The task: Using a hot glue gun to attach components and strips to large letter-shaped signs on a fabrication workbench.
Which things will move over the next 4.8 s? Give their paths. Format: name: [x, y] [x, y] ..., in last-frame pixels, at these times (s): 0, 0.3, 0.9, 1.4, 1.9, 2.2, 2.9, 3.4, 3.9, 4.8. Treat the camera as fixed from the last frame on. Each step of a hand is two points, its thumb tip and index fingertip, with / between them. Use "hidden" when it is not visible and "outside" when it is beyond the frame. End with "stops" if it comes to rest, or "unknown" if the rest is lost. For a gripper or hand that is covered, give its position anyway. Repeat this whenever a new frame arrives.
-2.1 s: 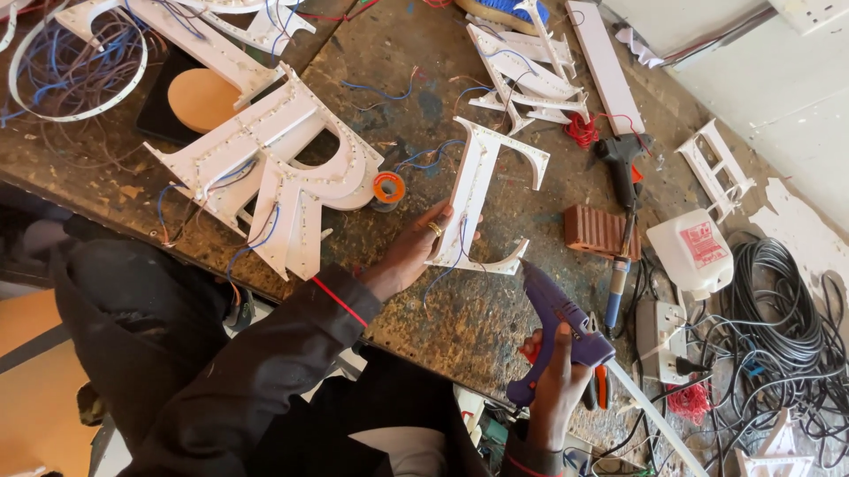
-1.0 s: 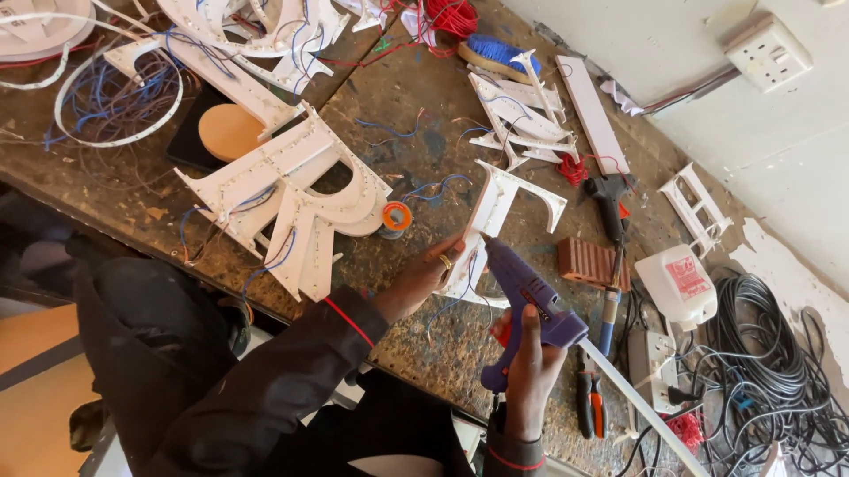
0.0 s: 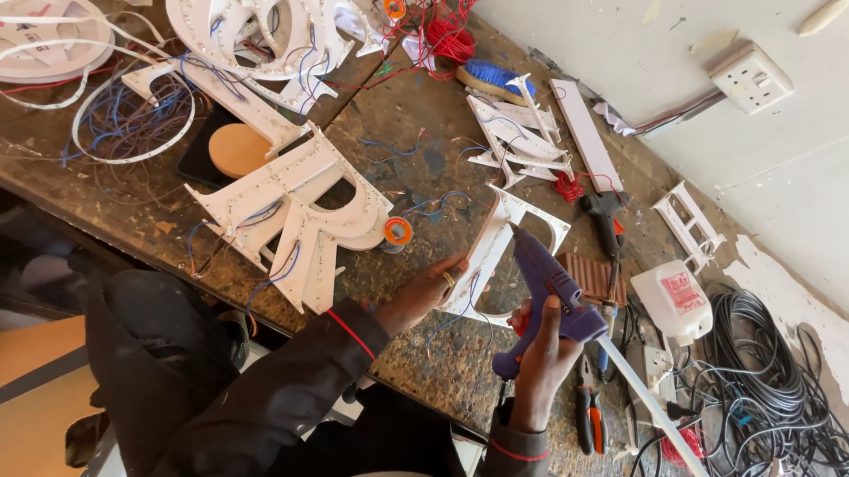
purple hot glue gun: [550, 291] [549, 290] [542, 290] [578, 298] [566, 292] [562, 309] [608, 318] stops
right hand: [552, 301]/[544, 292] [549, 300]/[540, 293] [545, 302]/[535, 293] [582, 309]/[578, 295] [568, 302]/[563, 292] [576, 325]/[580, 307] [617, 327]/[606, 320] [612, 326]/[600, 321] [609, 325]/[593, 324] [610, 327]/[596, 329]

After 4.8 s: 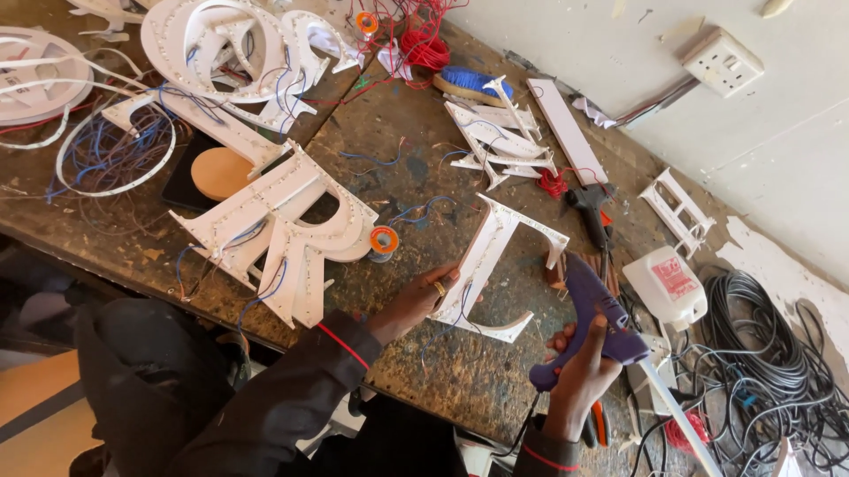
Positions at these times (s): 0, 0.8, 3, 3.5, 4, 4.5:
purple hot glue gun: [597, 313] [588, 327] hidden hidden [511, 332] [515, 332]
white squared C-shaped sign letter: [490, 264] [483, 261] outside stops
left hand: [453, 281]/[462, 261] [451, 274]/[459, 257] [396, 146]/[401, 144] [385, 174]/[387, 174] [444, 212]/[437, 217] [445, 224]/[438, 231]

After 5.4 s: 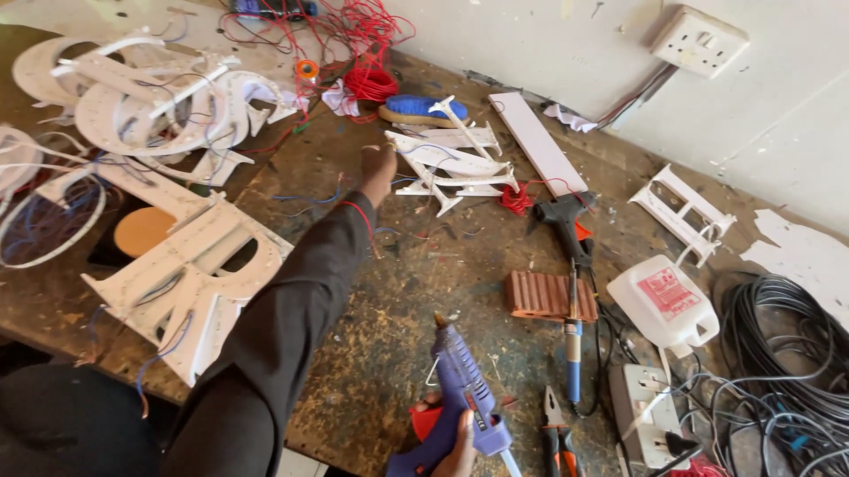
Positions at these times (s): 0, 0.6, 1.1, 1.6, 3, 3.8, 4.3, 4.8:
purple hot glue gun: [464, 391] [471, 386] [487, 387] [477, 394] [468, 388] [470, 390] stops
white N-shaped sign letter: [448, 159] [441, 141] [405, 226] [409, 288] [424, 315] stops
left hand: [393, 138]/[394, 155] [392, 150]/[389, 150] [368, 287]/[396, 235] [365, 334]/[390, 298] [382, 363]/[396, 325] stops
right hand: [472, 411]/[445, 394] [479, 407]/[460, 390] [492, 415]/[459, 393] [476, 421]/[452, 404] [471, 404]/[463, 400] [476, 404]/[468, 401] [475, 408]/[471, 399] [475, 408]/[469, 409]

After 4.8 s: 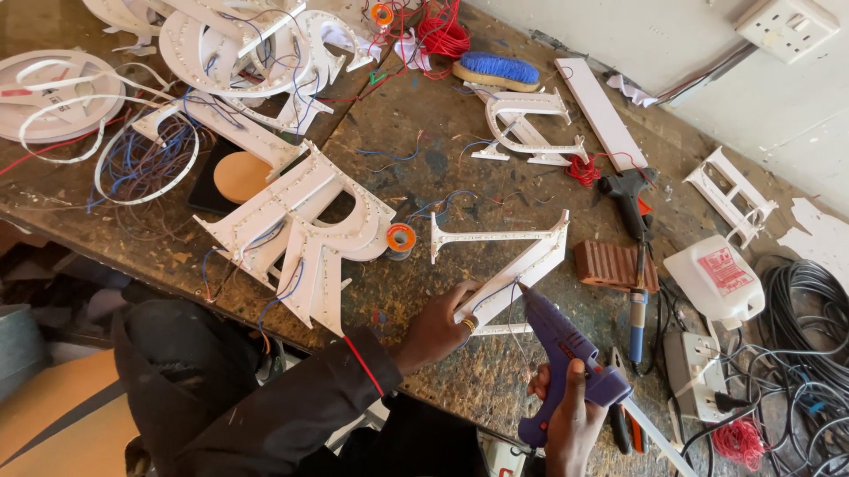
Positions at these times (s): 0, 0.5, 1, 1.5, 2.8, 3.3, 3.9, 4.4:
purple hot glue gun: [565, 350] [564, 349] [565, 345] [561, 353] [532, 350] [540, 358] [509, 375] [512, 375]
white N-shaped sign letter: [512, 277] [511, 276] [512, 277] [506, 274] [502, 257] stops
left hand: [473, 320]/[482, 288] [473, 319]/[483, 287] [474, 320]/[485, 288] [469, 304]/[482, 280] [464, 294]/[475, 271] stops
right hand: [576, 361]/[561, 362] [578, 361]/[561, 354] [577, 360]/[562, 352] [576, 368]/[561, 358] [531, 363]/[524, 363] [541, 373]/[534, 363] [511, 388]/[504, 394] [511, 389]/[505, 391]

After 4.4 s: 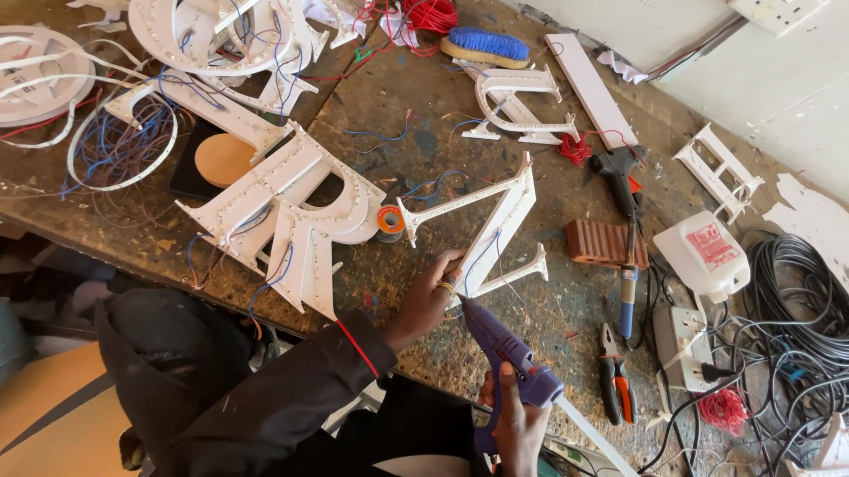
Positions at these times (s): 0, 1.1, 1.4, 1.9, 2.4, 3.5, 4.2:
purple hot glue gun: [505, 354] [526, 354] [524, 353] [527, 360] [579, 357] [582, 359] [585, 361]
white N-shaped sign letter: [492, 235] [489, 237] [495, 239] [493, 241] [495, 243] [498, 257] [498, 255]
right hand: [504, 367]/[498, 370] [527, 367]/[517, 370] [523, 367]/[514, 371] [524, 372]/[517, 375] [580, 374]/[582, 357] [584, 366]/[578, 366] [587, 367]/[575, 366]

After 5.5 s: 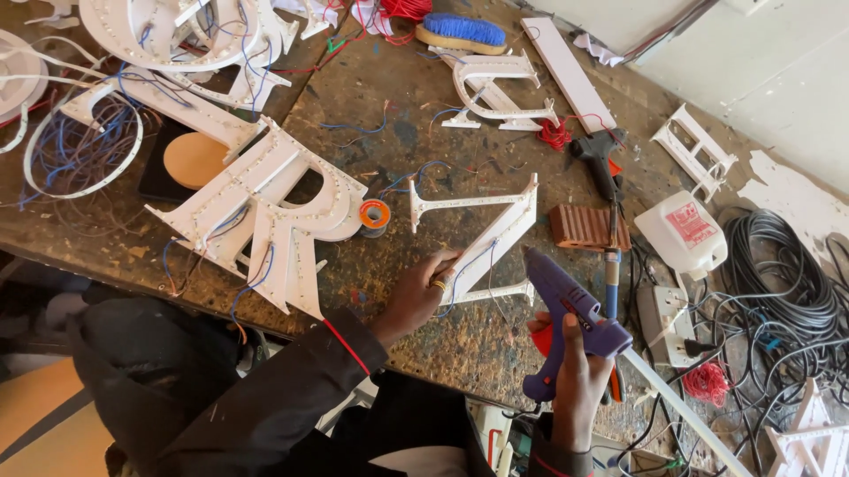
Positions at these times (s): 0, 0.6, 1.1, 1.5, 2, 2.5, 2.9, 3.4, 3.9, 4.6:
purple hot glue gun: [569, 306] [567, 277] [577, 288] [563, 309] [523, 311] [515, 307] [496, 318] [507, 325] [504, 344] [495, 334]
white N-shaped sign letter: [488, 246] [488, 250] [483, 253] [485, 285] [479, 289] [479, 289] [479, 289] [482, 281] [486, 271] [485, 269]
left hand: [444, 278]/[460, 252] [447, 280]/[460, 255] [445, 284]/[457, 257] [471, 307]/[471, 303] [574, 473]/[596, 421] [528, 379]/[568, 358] [386, 260]/[404, 246] [401, 293]/[421, 260] [403, 296]/[428, 259] [406, 298]/[424, 276]
right hand: [569, 317]/[559, 307] [569, 285]/[558, 290] [571, 293]/[566, 292] [548, 324]/[550, 306] [501, 323]/[536, 299] [560, 335]/[531, 312] [500, 329]/[504, 319] [511, 336]/[511, 331] [511, 350]/[503, 354] [500, 345]/[493, 349]

